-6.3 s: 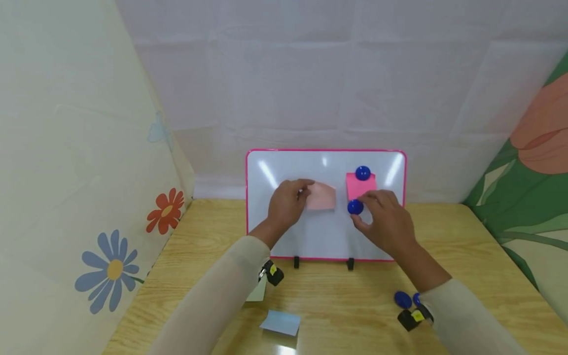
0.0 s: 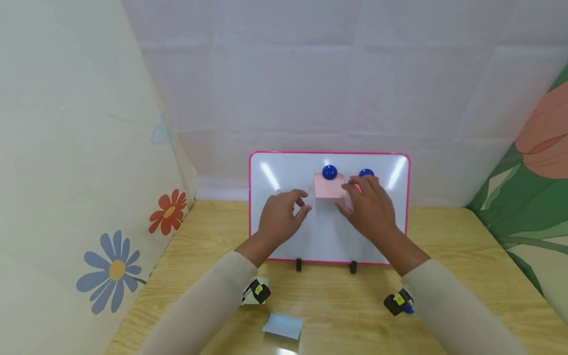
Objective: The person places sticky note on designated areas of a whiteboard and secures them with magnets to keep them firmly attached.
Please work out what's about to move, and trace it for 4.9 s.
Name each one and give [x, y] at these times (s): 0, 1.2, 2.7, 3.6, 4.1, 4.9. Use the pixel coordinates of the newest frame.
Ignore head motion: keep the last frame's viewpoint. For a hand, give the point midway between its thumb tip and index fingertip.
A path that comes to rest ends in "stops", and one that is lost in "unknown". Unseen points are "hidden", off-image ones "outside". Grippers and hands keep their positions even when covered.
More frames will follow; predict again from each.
left hand: [300, 202] [284, 247] [277, 299] [269, 311] [267, 316] [266, 319]
right hand: [331, 196] [347, 227] [359, 260] [375, 274] [381, 284] [389, 301]

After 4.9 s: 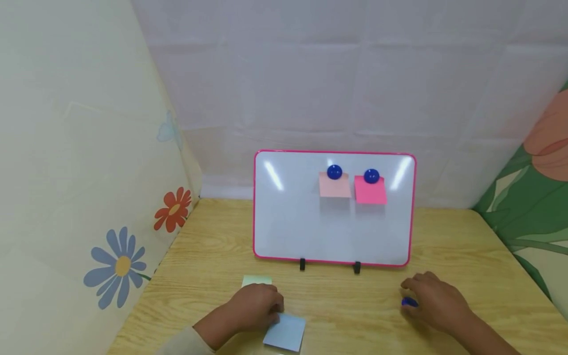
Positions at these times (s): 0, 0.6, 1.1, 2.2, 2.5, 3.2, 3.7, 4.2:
light blue sticky note: [285, 332] [285, 330] [285, 330] [290, 321] [293, 311] [290, 281] [288, 265] [286, 250]
round blue magnet: [409, 303] [410, 305] [410, 305] [408, 305] [407, 298] [401, 275] [393, 261] [385, 249]
left hand: [269, 317] [266, 317] [266, 316] [270, 301] [272, 294] [270, 266] [266, 250] [263, 236]
right hand: [393, 302] [396, 308] [399, 309] [399, 309] [396, 302] [389, 276] [383, 263] [375, 253]

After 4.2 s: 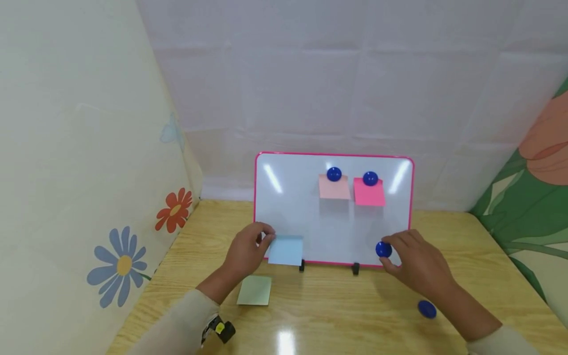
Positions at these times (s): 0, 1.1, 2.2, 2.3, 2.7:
light blue sticky note: [286, 250] [287, 223] [287, 208] [287, 206] [288, 201]
round blue magnet: [383, 249] [362, 227] [347, 205] [346, 204] [341, 197]
left hand: [264, 237] [264, 210] [265, 195] [265, 194] [268, 189]
right hand: [374, 253] [352, 230] [337, 207] [336, 206] [331, 199]

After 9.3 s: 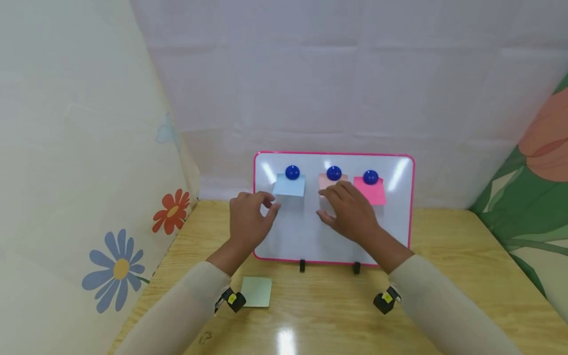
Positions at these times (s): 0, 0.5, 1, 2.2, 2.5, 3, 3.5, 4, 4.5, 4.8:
left hand: [267, 203] [265, 215] [261, 225] [249, 261] [247, 265] [245, 270] [242, 276] [240, 278] [237, 281] [236, 282]
right hand: [310, 203] [321, 215] [339, 225] [374, 254] [382, 263] [389, 274] [395, 285] [399, 294] [403, 300] [405, 303]

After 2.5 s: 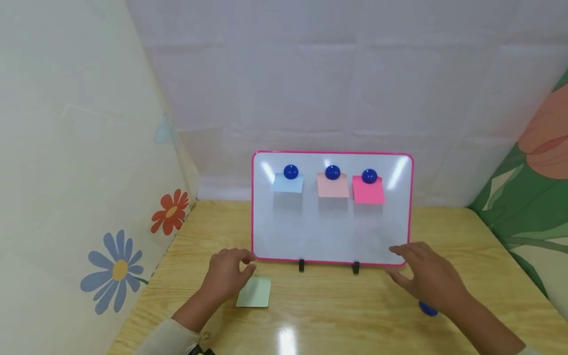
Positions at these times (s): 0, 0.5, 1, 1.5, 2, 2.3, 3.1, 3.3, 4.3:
left hand: [246, 265] [244, 270] [241, 276] [239, 278] [236, 281] stops
right hand: [381, 263] [388, 273] [394, 284] [399, 293] [403, 299] [405, 302] [412, 309] stops

